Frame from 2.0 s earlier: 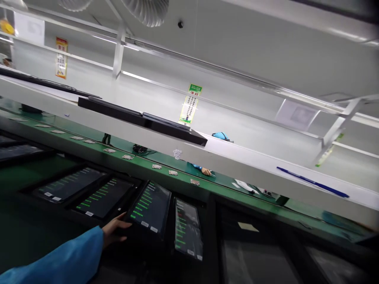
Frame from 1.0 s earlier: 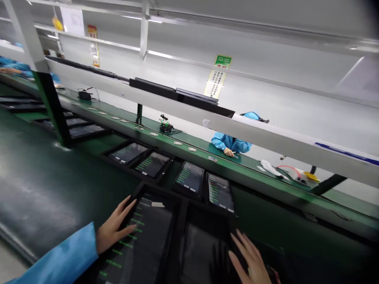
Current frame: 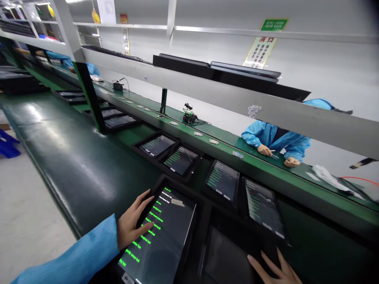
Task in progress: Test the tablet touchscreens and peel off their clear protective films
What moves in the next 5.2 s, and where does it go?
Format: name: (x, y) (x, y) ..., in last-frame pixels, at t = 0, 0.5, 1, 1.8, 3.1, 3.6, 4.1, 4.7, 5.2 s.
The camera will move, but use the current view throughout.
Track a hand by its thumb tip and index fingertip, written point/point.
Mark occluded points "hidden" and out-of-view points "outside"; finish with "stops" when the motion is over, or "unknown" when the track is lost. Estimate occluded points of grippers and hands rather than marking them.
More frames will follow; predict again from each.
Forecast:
black tray holding two tablets: (198, 248) (201, 259) stops
left hand: (151, 218)/(153, 197) (150, 223)/(156, 204) (149, 220)/(154, 200) (149, 216)/(153, 199) (142, 243)/(149, 207) (125, 277)/(142, 224) (134, 259)/(148, 241) (138, 281)/(149, 245) (119, 247)/(130, 230)

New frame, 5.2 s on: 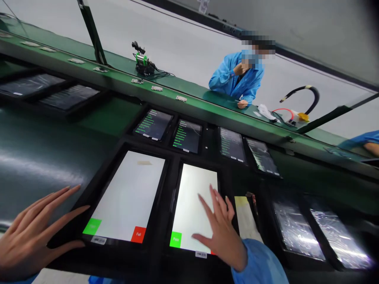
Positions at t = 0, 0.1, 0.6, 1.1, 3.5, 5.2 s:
clear protective film with tape tab: (128, 196) (128, 196) (128, 196) (128, 196) (138, 117) hidden
clear protective film: (195, 207) (195, 207) (195, 207) (195, 207) (195, 207) (241, 203)
left hand: (81, 227)/(87, 209) (82, 226)/(87, 211) (86, 233)/(83, 221) (71, 226)/(75, 227) (85, 79)/(88, 88) unknown
right hand: (194, 228)/(201, 196) (176, 253)/(179, 213) (169, 238)/(173, 238) (168, 241)/(169, 244) (242, 209)/(240, 213) (287, 212)/(281, 214)

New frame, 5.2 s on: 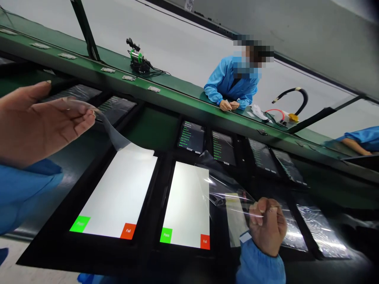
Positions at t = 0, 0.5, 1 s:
clear protective film with tape tab: hidden (96, 158) (107, 186)
clear protective film: (228, 197) (211, 205) hidden
right hand: (270, 205)/(265, 208) (245, 233)/(244, 236) (152, 188)/(126, 191)

